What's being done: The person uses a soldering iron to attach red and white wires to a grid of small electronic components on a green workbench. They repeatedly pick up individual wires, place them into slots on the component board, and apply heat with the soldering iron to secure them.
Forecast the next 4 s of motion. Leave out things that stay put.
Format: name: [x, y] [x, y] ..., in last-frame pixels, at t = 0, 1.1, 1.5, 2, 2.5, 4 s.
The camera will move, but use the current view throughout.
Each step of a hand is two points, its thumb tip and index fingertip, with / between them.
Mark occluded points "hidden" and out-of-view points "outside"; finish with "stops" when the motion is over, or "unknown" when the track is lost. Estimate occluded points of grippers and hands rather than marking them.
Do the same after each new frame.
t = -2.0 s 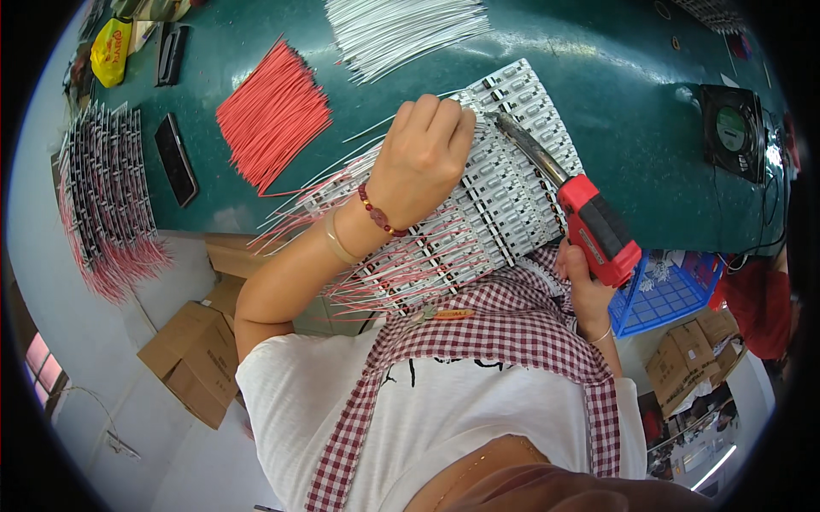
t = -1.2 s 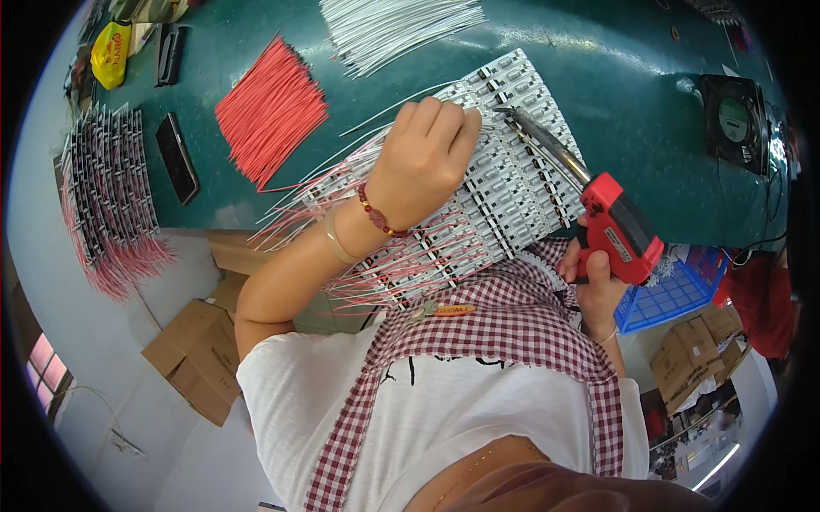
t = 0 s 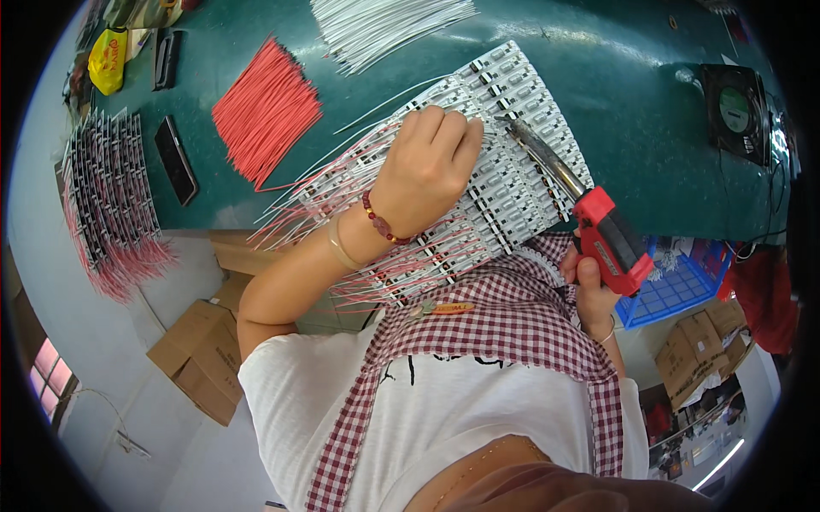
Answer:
red and black soldering gun: [597, 214] [591, 228] [603, 230] [591, 235] [602, 243] [593, 256]
small bunch of white wires: [372, 166] [378, 183] [379, 185] [386, 193] [385, 196] hidden
left hand: [460, 152]/[479, 123] [468, 161]/[488, 134] [467, 159]/[487, 133] [475, 171]/[496, 145] [477, 172]/[496, 147] [487, 188]/[507, 166]
right hand: [579, 262]/[575, 226] [569, 270]/[564, 257] [582, 277]/[576, 246] [572, 277]/[568, 261] [578, 286]/[569, 268] [568, 292]/[564, 279]

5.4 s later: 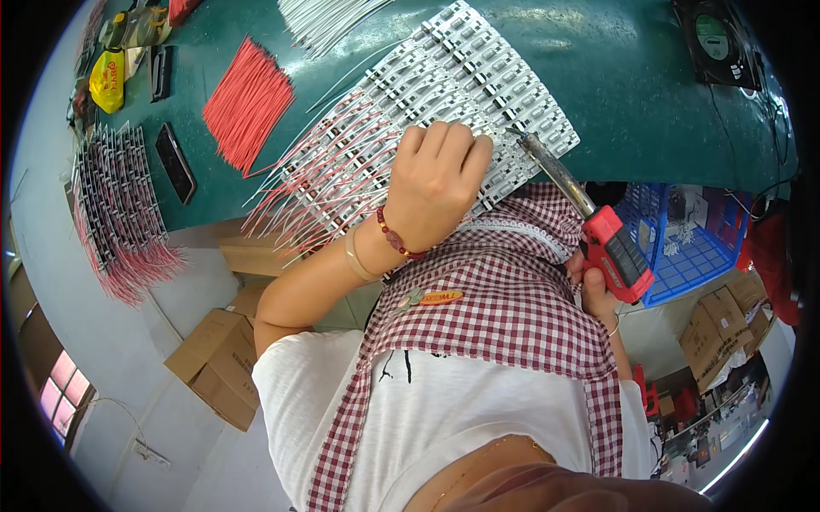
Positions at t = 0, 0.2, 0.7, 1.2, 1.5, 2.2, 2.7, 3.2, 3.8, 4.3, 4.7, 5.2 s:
red and black soldering gun: [603, 229] [599, 227] [598, 228] [600, 226] [589, 223] [601, 232] [595, 233] [601, 236] [598, 238] [604, 238] [605, 240] [591, 240]
left hand: [468, 157]/[483, 142] [470, 156]/[485, 141] [470, 158]/[487, 142] [468, 154]/[481, 139] [471, 158]/[485, 138] [474, 163]/[491, 144] [474, 163]/[493, 146] [481, 169]/[499, 151] [484, 168]/[501, 154] [485, 167]/[498, 153] [485, 169]/[498, 157] [490, 173]/[505, 162]
right hand: [583, 271]/[573, 252] [579, 269]/[572, 256] [572, 270]/[570, 251] [575, 269]/[569, 250] [564, 263]/[564, 253] [578, 270]/[571, 262] [567, 270]/[568, 260] [580, 273]/[571, 268] [572, 275]/[568, 265] [577, 276]/[574, 260] [582, 277]/[575, 264] [570, 275]/[568, 264]

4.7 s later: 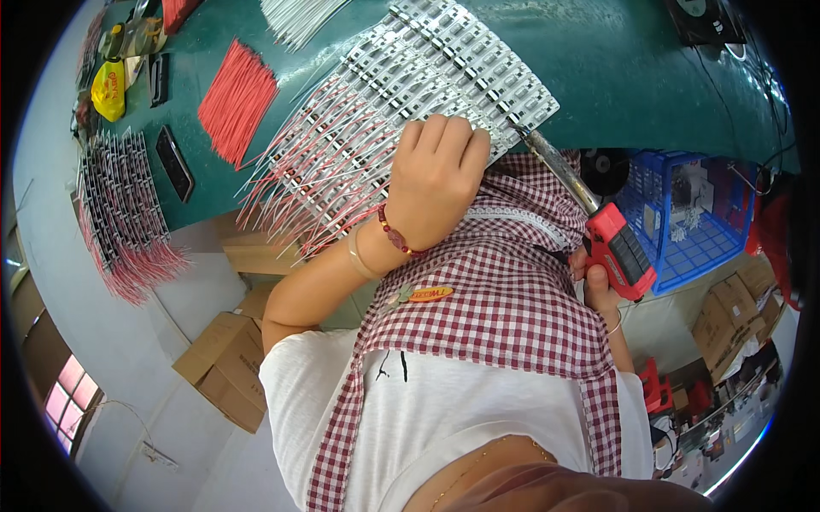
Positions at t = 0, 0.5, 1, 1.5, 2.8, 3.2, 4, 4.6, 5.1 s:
red and black soldering gun: [607, 227] [594, 229] [598, 229] [613, 226] [662, 129] [665, 128] [669, 126] [675, 135] [683, 141]
small bunch of red wires: hidden hidden hidden hidden hidden [242, 56] [247, 80] [258, 50] [324, 54]
left hand: [470, 153]/[482, 139] [477, 158]/[491, 145] [479, 157]/[491, 144] [479, 155]/[491, 145] [235, 63]/[231, 52] [234, 59]/[233, 55] [208, 67]/[210, 44] [256, 54]/[267, 37] [323, 56]/[332, 49]
right hand: [584, 267]/[577, 254] [573, 266]/[571, 255] [574, 266]/[573, 253] [597, 266]/[581, 250] [669, 189]/[630, 151] unknown

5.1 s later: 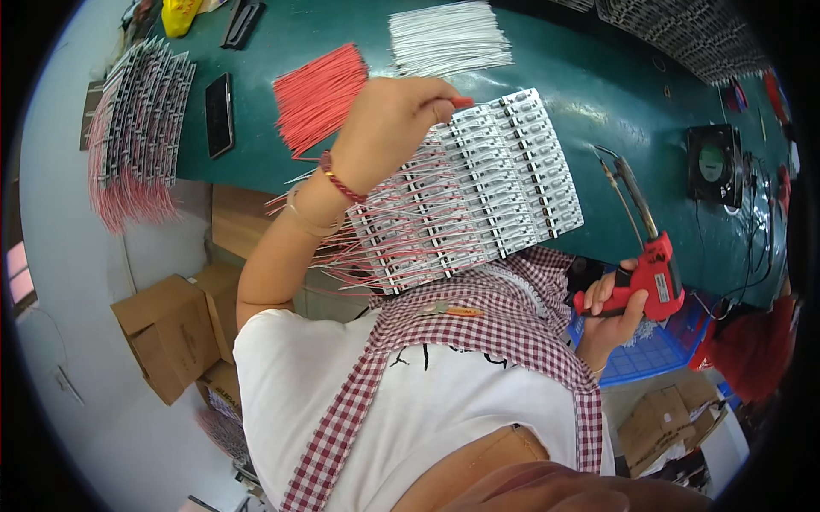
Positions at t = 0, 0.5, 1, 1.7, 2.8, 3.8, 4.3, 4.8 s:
red and black soldering gun: [657, 253] [585, 185] [574, 192] [590, 195] [591, 213] [587, 231] [584, 232] [584, 241]
small bunch of red wires: [451, 104] [401, 130] [401, 135] [403, 120] [408, 135] [415, 147] [414, 150] [413, 167]
left hand: [451, 106]/[457, 103] [467, 129]/[487, 114] [470, 129]/[487, 114] [469, 127]/[484, 111] [480, 140]/[493, 125] [486, 151]/[500, 136] [488, 150]/[499, 137] [488, 162]/[505, 147]
right hand: [650, 296]/[626, 260] [577, 223]/[566, 241] [560, 234]/[566, 230] [575, 235]/[575, 223] [572, 253]/[571, 246] [563, 270]/[564, 260] [559, 271]/[557, 263] [566, 275]/[568, 255]

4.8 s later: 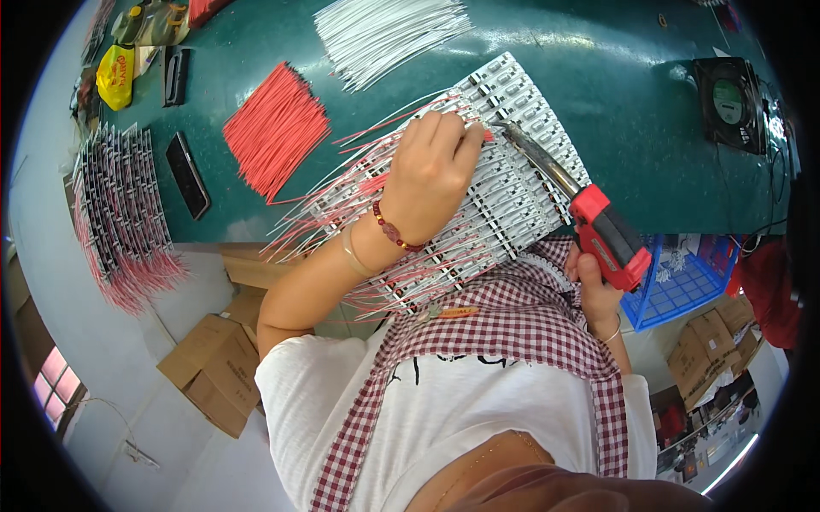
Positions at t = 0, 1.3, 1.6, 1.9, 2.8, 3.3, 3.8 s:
red and black soldering gun: [592, 211] [591, 225] [594, 227] [603, 230] [600, 236] [584, 230] [601, 236]
small bunch of red wires: [383, 179] [388, 190] [390, 190] [387, 196] [394, 200] stops
left hand: [464, 150]/[479, 128] [473, 161]/[486, 143] [474, 157]/[488, 142] [474, 155]/[487, 141] [478, 165]/[493, 152] stops
right hand: [576, 256]/[577, 227] [575, 268]/[572, 251] [572, 268]/[575, 242] [579, 272]/[578, 247] [580, 277]/[576, 252] [563, 270]/[565, 254] [578, 278]/[574, 258]

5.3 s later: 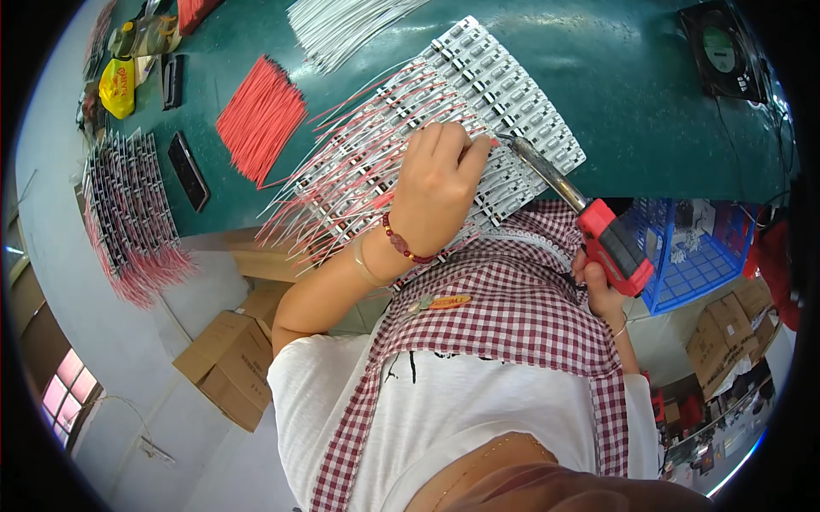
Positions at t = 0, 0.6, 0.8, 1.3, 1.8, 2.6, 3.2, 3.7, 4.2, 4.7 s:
red and black soldering gun: [598, 224] [606, 227] [607, 231] [594, 229] [607, 236] [604, 241] stops
small bunch of red wires: [388, 197] [388, 205] [490, 145] [496, 152] [499, 150] [503, 159] [504, 160] [508, 166] stops
left hand: [468, 160]/[488, 141] [472, 154]/[480, 142] [473, 160]/[482, 144] [479, 165]/[488, 153] [482, 166]/[493, 152] [484, 170]/[501, 162] [486, 167]/[497, 163] [489, 175]/[504, 167] stops
right hand: [580, 266]/[576, 254] [581, 269]/[579, 252] [585, 273]/[582, 251] [575, 269]/[576, 253] [585, 275]/[580, 261] [580, 279]/[578, 269] [576, 275]/[579, 263] [583, 286]/[581, 272] [574, 277]/[578, 268] [579, 283]/[578, 273]

